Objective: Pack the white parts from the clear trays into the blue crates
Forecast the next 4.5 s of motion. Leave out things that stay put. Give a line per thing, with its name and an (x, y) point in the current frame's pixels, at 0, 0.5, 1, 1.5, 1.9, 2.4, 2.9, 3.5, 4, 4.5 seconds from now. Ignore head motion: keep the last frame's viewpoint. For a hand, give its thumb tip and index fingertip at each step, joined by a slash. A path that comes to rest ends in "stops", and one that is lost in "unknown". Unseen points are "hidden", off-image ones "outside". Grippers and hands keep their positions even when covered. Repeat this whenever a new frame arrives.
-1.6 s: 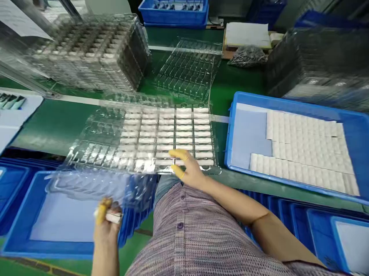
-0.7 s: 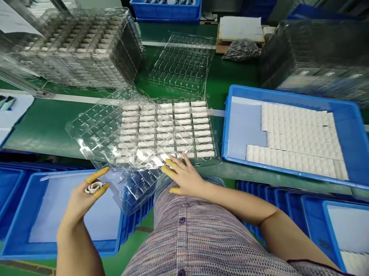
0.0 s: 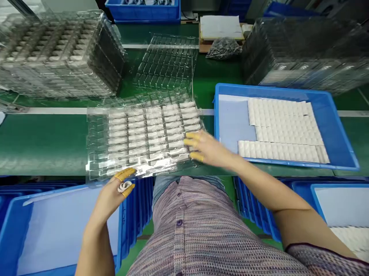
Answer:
clear plastic tray: (141, 142) (151, 139) (151, 140) (131, 144) (119, 141) (112, 137) stops
stack of filled clear trays: (155, 133) (154, 134) (154, 134) (136, 141) (123, 139) (116, 137) stops
white plastic part: (125, 186) (131, 181) (136, 183) (114, 187) (107, 185) (133, 156) (154, 151) (163, 149) (158, 153) (156, 157)
white plastic part: (124, 187) (130, 183) (135, 183) (113, 188) (105, 186) (132, 158) (153, 154) (157, 160) (150, 164) (148, 166)
white plastic part: (123, 188) (129, 183) (133, 184) (111, 189) (104, 188) (131, 159) (152, 156) (157, 162) (149, 166) (147, 168)
left hand: (131, 183)/(132, 170) (137, 181)/(136, 167) (140, 180)/(139, 168) (120, 186)/(119, 177) (114, 183)/(109, 171) (123, 141)/(127, 147) (150, 142)/(152, 140) (154, 147)/(156, 144) (152, 149)/(151, 150) (147, 154)/(153, 144)
right hand: (195, 148)/(188, 140) (194, 167)/(187, 157) (192, 168)/(186, 155) (184, 150)/(184, 132) (175, 139)/(174, 125) (216, 147)/(223, 133) (179, 147)/(179, 144) (164, 159)/(172, 155) (165, 158)/(167, 159) (166, 158)/(166, 158)

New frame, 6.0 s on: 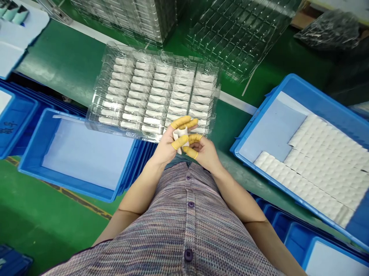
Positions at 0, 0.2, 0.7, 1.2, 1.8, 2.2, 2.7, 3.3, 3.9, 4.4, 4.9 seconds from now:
white plastic part: (183, 137) (191, 134) (185, 139) (182, 146) (197, 130) hidden hidden hidden (194, 130) stops
white plastic part: (177, 143) (172, 141) (173, 144) (170, 142) (162, 130) (178, 130) (183, 135) (188, 135) (194, 118) (191, 118) (194, 121)
left hand: (188, 135)/(186, 119) (182, 129)/(178, 121) (184, 131)/(184, 124) (180, 135)/(185, 126) (155, 115)/(158, 112) (172, 124)/(169, 117) (180, 129)/(181, 122) (178, 131)/(181, 123) (187, 134)/(188, 120) (186, 133)/(187, 121) (186, 132)/(183, 118)
right hand: (181, 148)/(186, 142) (191, 144)/(190, 141) (191, 144)/(190, 142) (192, 146)/(186, 144) (203, 134)/(198, 130) (191, 131)/(186, 131) (186, 141)/(185, 139) (186, 146)/(188, 141) (204, 123)/(200, 122) (196, 123)/(192, 119) (202, 121)/(196, 120)

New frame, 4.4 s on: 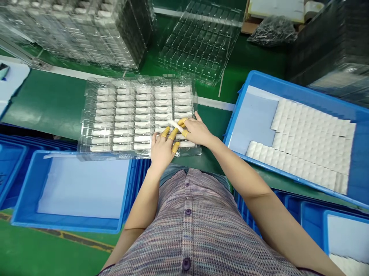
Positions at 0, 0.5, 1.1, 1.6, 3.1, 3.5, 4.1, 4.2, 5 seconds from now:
white plastic part: (178, 127) (181, 129) (185, 129) stops
white plastic part: hidden hidden hidden hidden (285, 107) (289, 107) (284, 107) (286, 107) (189, 144)
white plastic part: hidden hidden hidden hidden (283, 109) (286, 109) (283, 108) (284, 108) (184, 145)
white plastic part: hidden hidden hidden hidden (281, 110) (285, 110) (281, 108) (281, 110) (180, 148)
white plastic part: hidden hidden hidden (281, 112) (280, 110) (283, 110) (280, 109) (279, 110) (176, 150)
left hand: (177, 142)/(175, 130) (176, 141)/(170, 129) (185, 152)/(180, 133) (185, 153)/(182, 134) (183, 153)/(181, 135) (184, 153)/(181, 135) (187, 154)/(182, 135) (188, 153)/(182, 133) (198, 153)/(193, 139)
right hand: (183, 131)/(179, 128) (188, 127)/(182, 128) (273, 110)/(270, 106) (272, 124)/(284, 116) (277, 115)/(281, 112) (280, 115)/(291, 108) (276, 113)/(283, 108) (273, 113)/(275, 111) (192, 131)/(181, 135)

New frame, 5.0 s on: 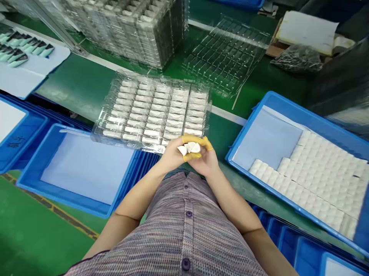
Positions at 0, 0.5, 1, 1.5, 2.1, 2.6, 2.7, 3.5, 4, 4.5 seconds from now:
white plastic part: (195, 147) (197, 158) (199, 167) (196, 160) (191, 159) (191, 147) (188, 146) (178, 148) (184, 143) (201, 121)
white plastic part: (191, 147) (193, 156) (195, 167) (192, 160) (187, 160) (175, 142) (174, 140) (163, 129) (156, 129) (145, 129)
white plastic part: (186, 149) (188, 157) (192, 167) (188, 159) (183, 158) (169, 145) (168, 145) (160, 135) (150, 136) (137, 133)
white plastic part: (182, 150) (183, 158) (189, 168) (182, 159) (178, 158) (165, 145) (163, 144) (157, 138) (146, 136) (134, 133)
left hand: (203, 156)/(201, 143) (199, 159)/(200, 153) (197, 179)/(206, 163) (197, 163)/(194, 160) (194, 165)/(190, 157) (187, 152)/(182, 149) (187, 149)/(180, 147) (173, 138)/(173, 134) (161, 130)/(161, 131) (153, 131)/(147, 131)
right hand: (200, 135)/(189, 137) (197, 135)/(187, 141) (188, 150)/(187, 148) (177, 167)/(177, 149) (186, 163)/(185, 156) (190, 149)/(193, 143) (188, 149)/(191, 142) (188, 153)/(184, 153) (189, 151)/(192, 147) (206, 128)/(205, 122)

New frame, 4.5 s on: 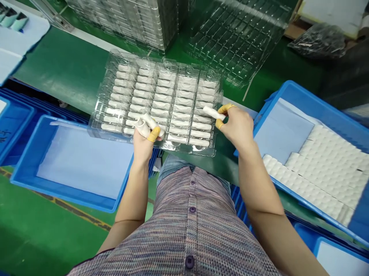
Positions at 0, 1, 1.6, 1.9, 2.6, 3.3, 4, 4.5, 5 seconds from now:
white plastic part: (214, 114) (202, 118) stops
white plastic part: (153, 124) (179, 122) (190, 128) (189, 132) (206, 109) stops
white plastic part: (144, 128) (166, 124) (177, 127) (174, 125) (171, 119) (179, 121) (187, 128) (190, 131) (208, 100)
white plastic part: (141, 129) (162, 122) (172, 127) (172, 129) (159, 115) (163, 121) (173, 127) (174, 126) (174, 123)
left hand: (162, 126)/(154, 125) (182, 121)/(174, 119) (193, 129)/(186, 118) (186, 126)/(186, 116) (167, 107)/(171, 113) (179, 120)/(176, 118) (186, 122)/(185, 115) (186, 120)/(186, 110) (171, 110)/(178, 111)
right hand: (218, 122)/(217, 115) (211, 118)/(207, 119) (189, 143)/(198, 139) (196, 138)/(192, 135) (216, 112)/(212, 108) (211, 112)/(206, 113) (193, 138)/(196, 136) (195, 137)/(192, 135) (216, 104)/(211, 99)

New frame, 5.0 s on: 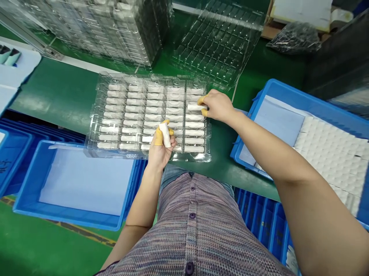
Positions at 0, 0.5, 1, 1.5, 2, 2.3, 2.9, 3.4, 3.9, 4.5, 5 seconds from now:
white plastic part: (165, 135) (175, 137) (179, 142) (194, 115) (193, 104) stops
bunch of white plastic parts: hidden hidden hidden hidden hidden hidden (267, 159) (266, 158) (265, 159) (249, 142) (255, 142)
left hand: (159, 124)/(167, 123) (169, 131)/(166, 122) (173, 139)/(175, 123) (188, 139)/(187, 123) (189, 142)/(187, 128) (189, 142)/(187, 129) (190, 144)/(186, 129) (189, 145)/(190, 130) (190, 144)/(187, 130) stops
right hand: (205, 111)/(200, 106) (184, 136)/(183, 136) (188, 145)/(187, 145) (197, 123)/(200, 116) (201, 102)/(195, 103) (229, 115)/(222, 112) (263, 165)/(260, 147) (263, 166)/(267, 141) (259, 166)/(259, 143) (240, 151)/(248, 133) (246, 150)/(254, 133)

